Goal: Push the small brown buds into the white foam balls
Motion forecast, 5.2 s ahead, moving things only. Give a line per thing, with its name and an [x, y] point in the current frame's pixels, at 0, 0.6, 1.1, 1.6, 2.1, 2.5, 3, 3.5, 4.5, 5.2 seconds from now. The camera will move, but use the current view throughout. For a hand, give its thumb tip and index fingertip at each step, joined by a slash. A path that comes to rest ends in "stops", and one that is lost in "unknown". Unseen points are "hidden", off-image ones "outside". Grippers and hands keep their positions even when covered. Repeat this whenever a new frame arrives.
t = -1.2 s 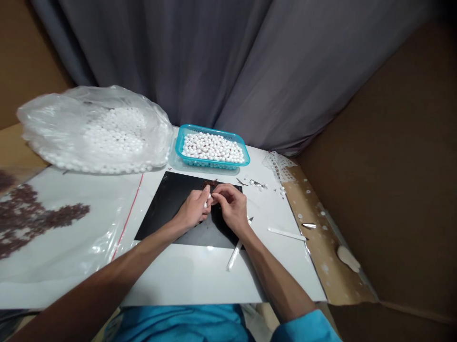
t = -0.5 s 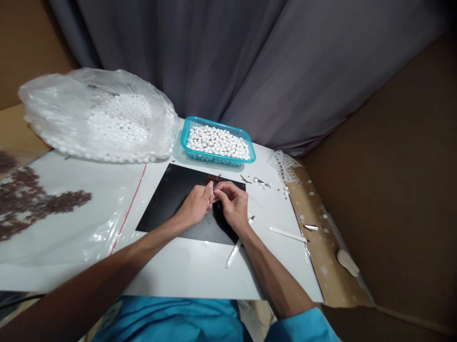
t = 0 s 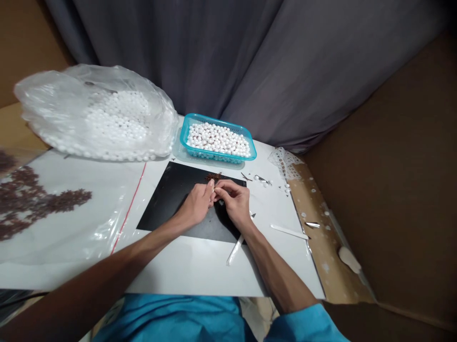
left hand: [217, 179]/[213, 200] [216, 181]/[214, 203] [215, 173]/[212, 194] [217, 175]/[213, 196] [221, 174]/[213, 193] [220, 176]/[211, 196] [222, 181]/[209, 197] [220, 182]/[209, 199] [217, 174]/[212, 190] [222, 191]/[208, 199]
right hand: [216, 188]/[215, 192] [217, 187]/[215, 197] [217, 186]/[215, 185] [220, 186]/[218, 185] [226, 186]/[221, 183] [226, 190]/[222, 189] [221, 193]/[221, 191] [217, 190]/[217, 193] [222, 185]/[220, 187] [223, 190]/[218, 192]

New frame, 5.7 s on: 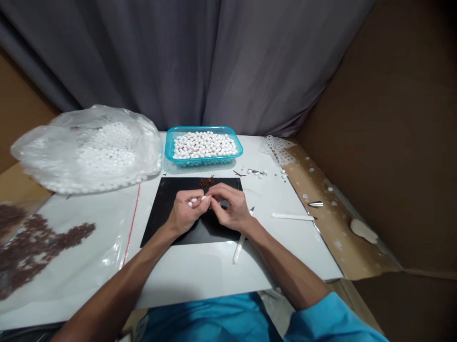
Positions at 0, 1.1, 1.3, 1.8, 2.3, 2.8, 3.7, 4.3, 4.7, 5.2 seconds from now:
handful of white foam balls: [192, 202] [191, 205] [195, 205] [195, 208] [199, 205] [199, 205] [200, 205] [182, 199] [177, 197] [182, 199]
white foam ball: [204, 198] [195, 190] [200, 190] [202, 191] [203, 193] [203, 193] [203, 193] hidden hidden hidden
left hand: [210, 197]/[195, 211] [196, 183]/[193, 201] [199, 182]/[198, 200] [204, 186]/[198, 202] [204, 188]/[199, 203] [205, 188]/[198, 204] [206, 184]/[200, 201] [188, 183]/[187, 189] [182, 184]/[184, 183] [188, 189]/[186, 189]
right hand: [210, 200]/[206, 199] [207, 195]/[206, 190] [206, 195]/[203, 188] [207, 192]/[206, 192] [206, 194]/[207, 194] [205, 195]/[206, 195] [207, 196]/[209, 197] [230, 146]/[230, 144] [221, 174]/[221, 173] [221, 177]/[221, 179]

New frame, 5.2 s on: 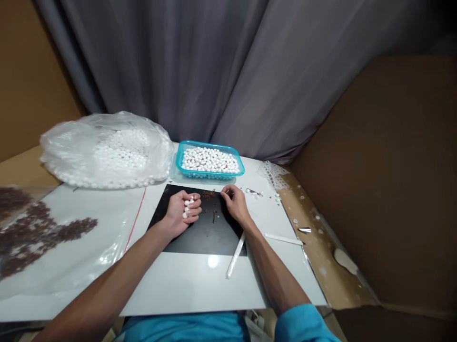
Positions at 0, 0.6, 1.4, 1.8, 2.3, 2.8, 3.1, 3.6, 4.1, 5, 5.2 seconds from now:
handful of white foam balls: [187, 206] [192, 211] [197, 213] [197, 213] [197, 213] [200, 214] [202, 213] [199, 216] [198, 216] hidden hidden
small brown bud: [221, 193] [213, 195] [209, 200] [209, 201] [209, 201] [209, 203] hidden hidden hidden hidden hidden
left hand: [195, 198]/[192, 198] [204, 194]/[197, 202] [210, 194]/[204, 206] [211, 193]/[205, 208] [210, 193]/[205, 206] [210, 193]/[206, 209] [212, 194]/[206, 210] [212, 194]/[206, 211] [211, 194]/[206, 210] [212, 196]/[205, 211] [213, 197]/[207, 212]
right hand: [224, 192]/[222, 193] [218, 194]/[218, 193] [212, 201]/[211, 200] [211, 201]/[210, 201] [212, 201]/[211, 201] [210, 203]/[210, 204] [210, 204]/[210, 205] [211, 204]/[211, 205] [212, 204]/[211, 205] [209, 205]/[210, 206] [206, 205]/[209, 207]

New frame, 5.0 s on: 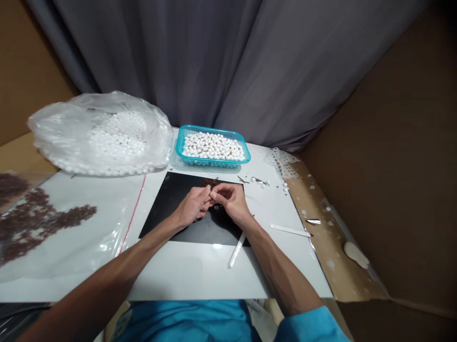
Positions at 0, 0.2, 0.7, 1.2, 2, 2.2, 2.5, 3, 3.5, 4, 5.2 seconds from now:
handful of white foam balls: hidden hidden [200, 199] [199, 197] [197, 193] [190, 197] [186, 196] [188, 192] [190, 198] [197, 201] [199, 203]
white foam ball: [210, 195] [211, 196] [208, 189] [208, 190] [217, 180] hidden hidden hidden hidden hidden hidden
white foam ball: hidden hidden hidden hidden hidden hidden hidden hidden [195, 179] [204, 184] [208, 188]
small brown bud: hidden hidden hidden hidden hidden hidden hidden hidden [222, 178] [219, 181] [211, 190]
left hand: [213, 185]/[207, 201] [215, 186]/[209, 202] [208, 178]/[205, 197] [209, 182]/[207, 196] [205, 181]/[200, 192] [198, 181]/[197, 187] [196, 179]/[195, 182] [200, 174]/[201, 176] [200, 176]/[196, 183] [208, 177]/[205, 192] [211, 181]/[205, 196]
right hand: [210, 194]/[212, 195] [207, 195]/[211, 196] [212, 192]/[212, 192] [210, 191]/[212, 193] [221, 181]/[222, 182] [237, 150]/[237, 153] [224, 162]/[223, 165] [224, 178]/[219, 175] [225, 177]/[222, 178] [221, 182]/[220, 179] [213, 192]/[212, 191]

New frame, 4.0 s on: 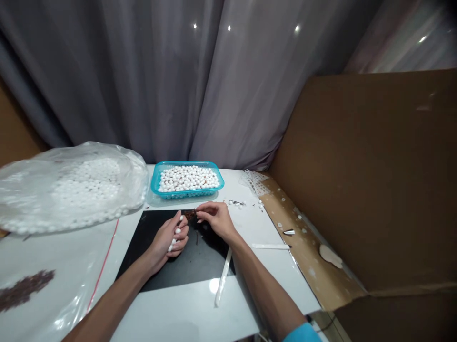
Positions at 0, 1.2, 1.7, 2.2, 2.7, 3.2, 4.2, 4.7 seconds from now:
handful of white foam balls: [175, 237] [177, 239] [178, 244] [175, 241] [177, 242] [175, 241] [171, 239] [165, 234]
white foam ball: [181, 218] [185, 221] [186, 221] [186, 221] [186, 222] [188, 224] [198, 206] hidden
small brown bud: [196, 212] [188, 223] [189, 227] [189, 223] [189, 223] hidden hidden hidden
left hand: [184, 210]/[183, 226] [187, 214]/[184, 230] [193, 216]/[191, 232] [188, 215]/[185, 230] [187, 214]/[187, 233] [188, 216]/[191, 233] [184, 218]/[183, 224] [174, 216]/[175, 214]
right hand: [198, 213]/[197, 210] [190, 224]/[190, 223] [192, 227]/[191, 226] [191, 223]/[191, 224] [190, 223]/[191, 223] [189, 225]/[191, 226] [200, 205]/[201, 207] [212, 184]/[211, 182]

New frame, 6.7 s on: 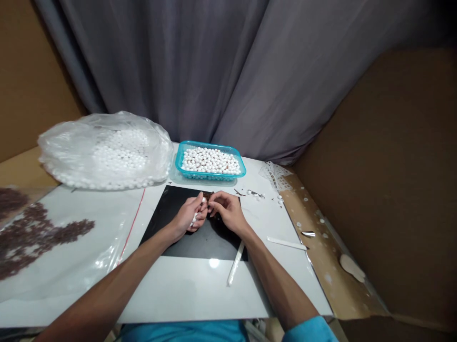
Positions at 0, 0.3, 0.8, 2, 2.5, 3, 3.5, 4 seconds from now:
handful of white foam balls: [194, 219] [195, 219] [194, 219] hidden hidden hidden hidden [184, 216]
white foam ball: [204, 200] [205, 201] [205, 202] [207, 205] [206, 205] [203, 201] [195, 196] hidden
left hand: [207, 192]/[204, 209] [206, 193]/[204, 210] [208, 193]/[202, 212] [208, 195]/[202, 214] [207, 195]/[201, 213] [203, 191]/[203, 209] [195, 187]/[199, 206] [189, 207]/[196, 197]
right hand: [209, 202]/[210, 203] [209, 202]/[210, 202] [209, 204]/[210, 204] [206, 204]/[208, 205] [207, 202]/[207, 205] [206, 200]/[206, 202] [194, 201]/[193, 198] [228, 159]/[225, 152]

